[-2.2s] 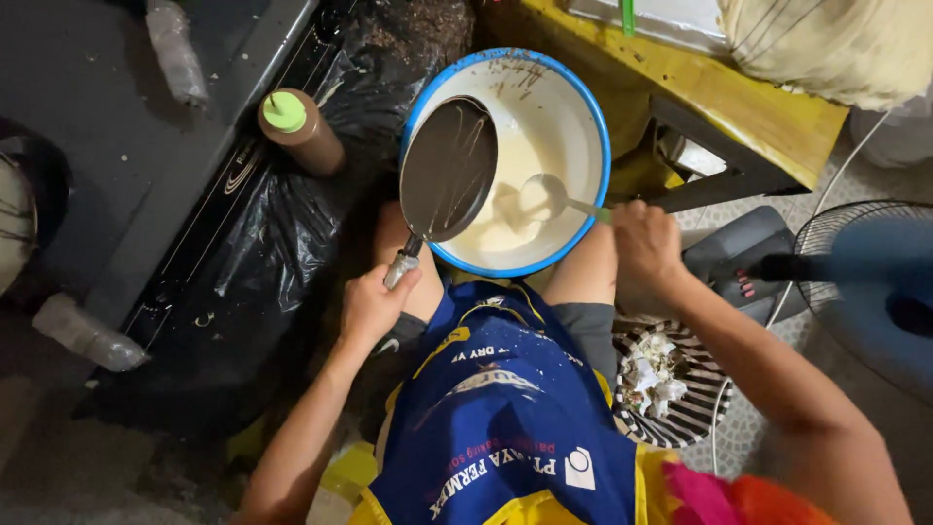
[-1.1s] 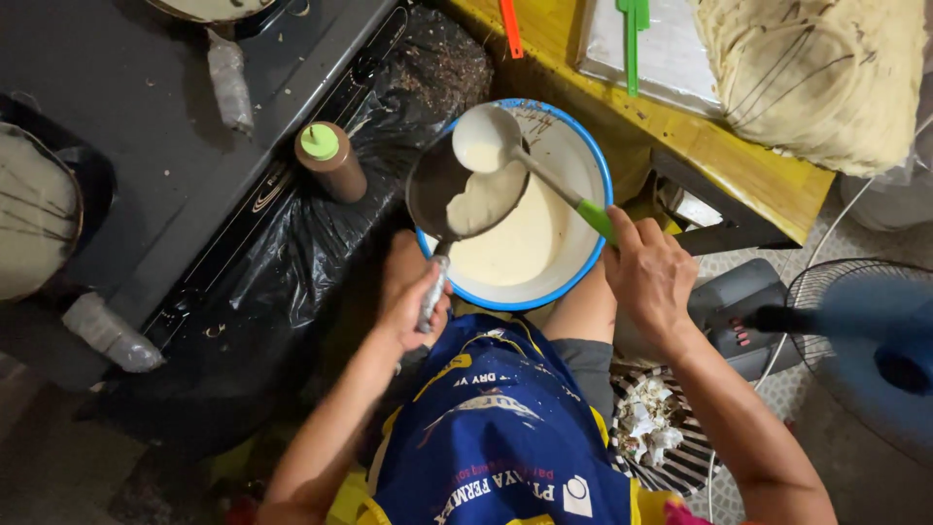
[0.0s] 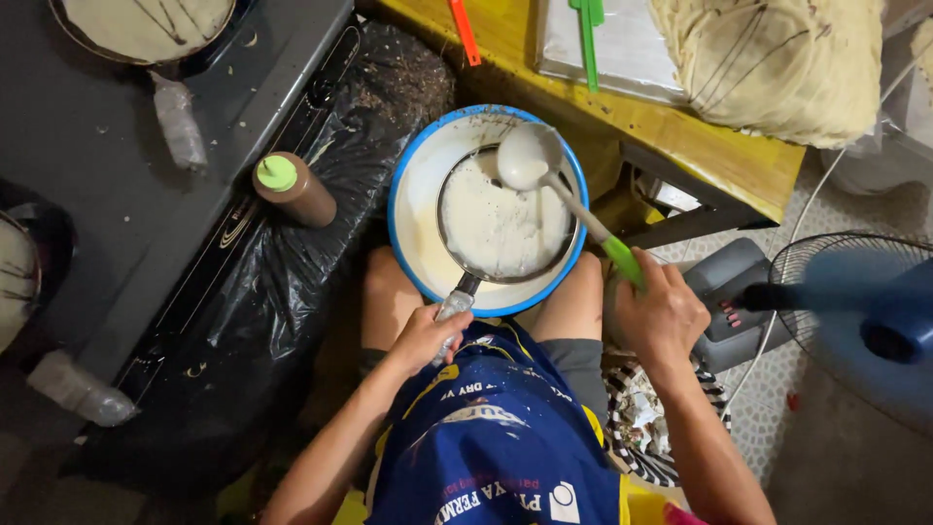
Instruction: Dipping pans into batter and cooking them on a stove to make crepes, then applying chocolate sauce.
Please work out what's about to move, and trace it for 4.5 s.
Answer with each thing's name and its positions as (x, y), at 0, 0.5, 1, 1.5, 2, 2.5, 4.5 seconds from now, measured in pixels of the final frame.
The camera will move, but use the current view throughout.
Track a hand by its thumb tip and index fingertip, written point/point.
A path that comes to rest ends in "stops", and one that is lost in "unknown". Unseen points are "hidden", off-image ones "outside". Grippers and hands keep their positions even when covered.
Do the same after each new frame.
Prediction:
black crepe pan with wrapped handle: (504, 214) (471, 209) (487, 238) (490, 219) (480, 206) (368, 59) (183, 33)
black crepe pan with wrapped handle: (146, 20) (146, 20) (146, 20) (146, 20) (146, 20) outside outside
ladle with green handle: (574, 204) (581, 218) (537, 289) (526, 292) (539, 302) (553, 312) (553, 312)
left hand: (471, 314)/(463, 326) (446, 306)/(431, 309) (420, 297)/(417, 295) (429, 292)/(418, 297) (442, 307)/(436, 305) (364, 223)/(361, 246) (472, 338)/(462, 320)
right hand: (623, 281)/(632, 250) (627, 288)/(638, 267) (569, 316)/(571, 304) (552, 310)/(561, 289) (250, 206)/(267, 172) outside outside

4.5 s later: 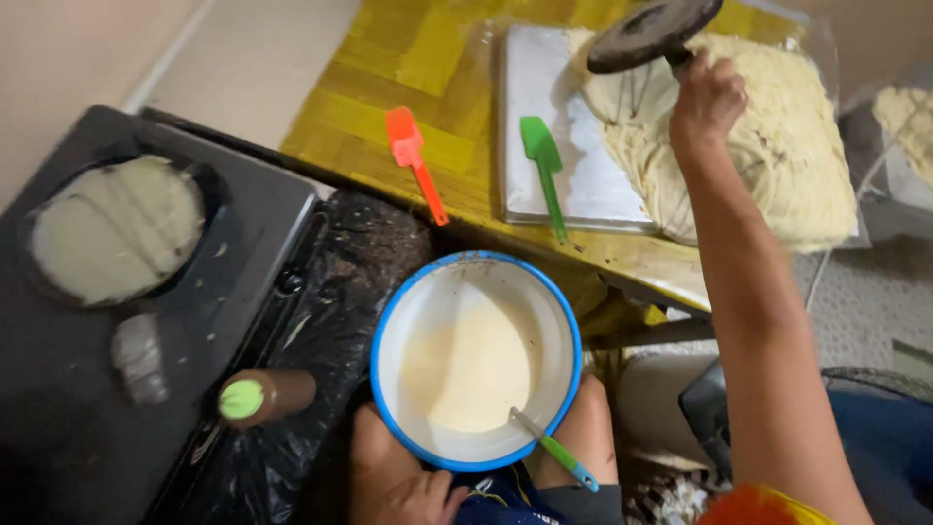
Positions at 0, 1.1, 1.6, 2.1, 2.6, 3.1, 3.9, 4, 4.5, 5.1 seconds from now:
black crepe pan with wrapped handle: (653, 32) (136, 495) (484, 399) (453, 386) (164, 451) (398, 389) (410, 374) (401, 376) (448, 378) (447, 360)
ladle with green handle: (545, 440) (545, 440) (545, 440) (545, 440) (545, 440) (545, 440) (552, 425) (545, 413) (567, 399) (521, 425)
chocolate sauce squeeze bottle with green cap: (267, 397) (306, 356) (547, 382) (557, 448) (318, 343) (286, 372) stops
left hand: (465, 493)/(452, 475) outside (468, 514)/outside (449, 515)/outside outside outside (423, 518)/outside (413, 519)/outside (420, 494)/(397, 509) (424, 441)/(428, 467)
right hand: (695, 70)/(705, 62) (301, 385)/(306, 340) (537, 406)/(542, 349) (549, 461)/(557, 401) (304, 378)/(308, 324) (568, 342)/(566, 339) (594, 431)/(594, 407) (570, 430)/(573, 413) (642, 398)/(642, 395) (615, 444)/(602, 406)

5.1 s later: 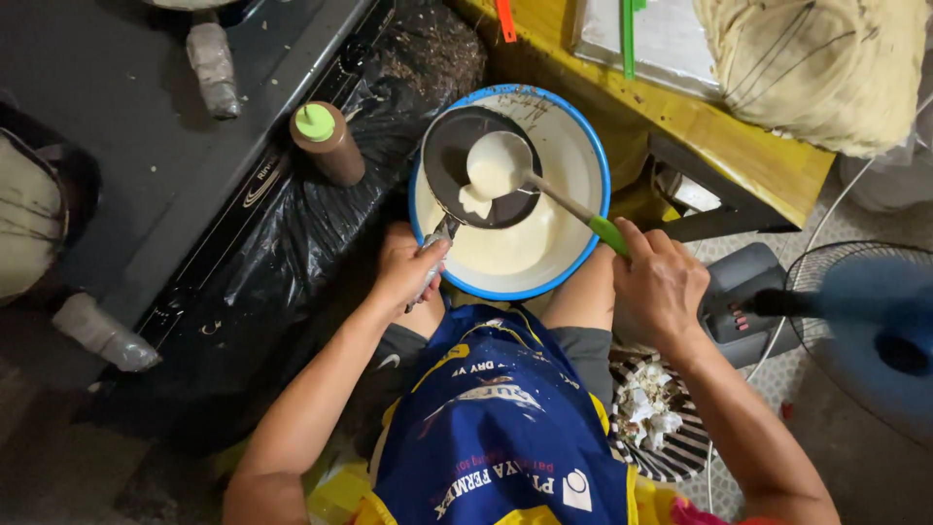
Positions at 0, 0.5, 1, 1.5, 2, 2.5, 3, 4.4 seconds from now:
black crepe pan with wrapped handle: (481, 168) (471, 165) (532, 195) (527, 199) (530, 193) (517, 215) (500, 214) (408, 226)
ladle with green handle: (557, 197) (549, 178) (573, 200) (599, 202) (577, 222) (578, 267) (538, 279) (551, 290)
orange silicone spatula: (506, 19) (506, 19) (506, 19) (506, 19) (506, 19) (506, 19) (506, 19) (556, 174)
left hand: (443, 240)/(440, 268) (455, 270)/(462, 291) (490, 245)/(479, 276) (477, 291)/(463, 309) (478, 291)/(469, 310) (432, 292)/(411, 284) (428, 288)/(413, 292) (408, 358)/(405, 362)
right hand: (625, 259)/(623, 220) (618, 247)/(615, 208) (619, 266)/(624, 230) (635, 275)/(646, 246) (627, 281)/(636, 254) (602, 293)/(607, 278) (558, 306)/(563, 298) (573, 216)/(575, 207)

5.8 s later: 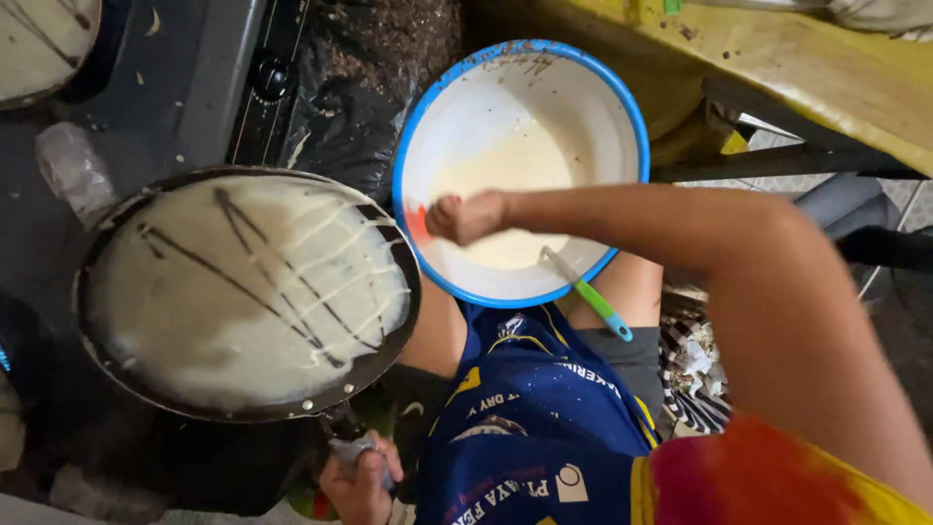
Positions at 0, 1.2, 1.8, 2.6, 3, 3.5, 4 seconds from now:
black crepe pan with wrapped handle: (248, 292) (280, 285) (256, 290) (264, 276) (293, 266) stops
orange silicone spatula: (423, 223) (512, 164) (490, 159) (618, 165) (572, 115) (539, 119) (538, 158)
left hand: (373, 453)/(380, 446) (382, 456)/(394, 456) (380, 458)/(386, 453) (387, 458)/(399, 460) (396, 450)/(400, 452) stops
right hand: (445, 201)/(444, 198) (563, 174)/(542, 155) (541, 157)/(527, 147) (644, 188)/(648, 191) (608, 133)/(609, 133) (573, 119)/(579, 109) (573, 193)/(565, 174)

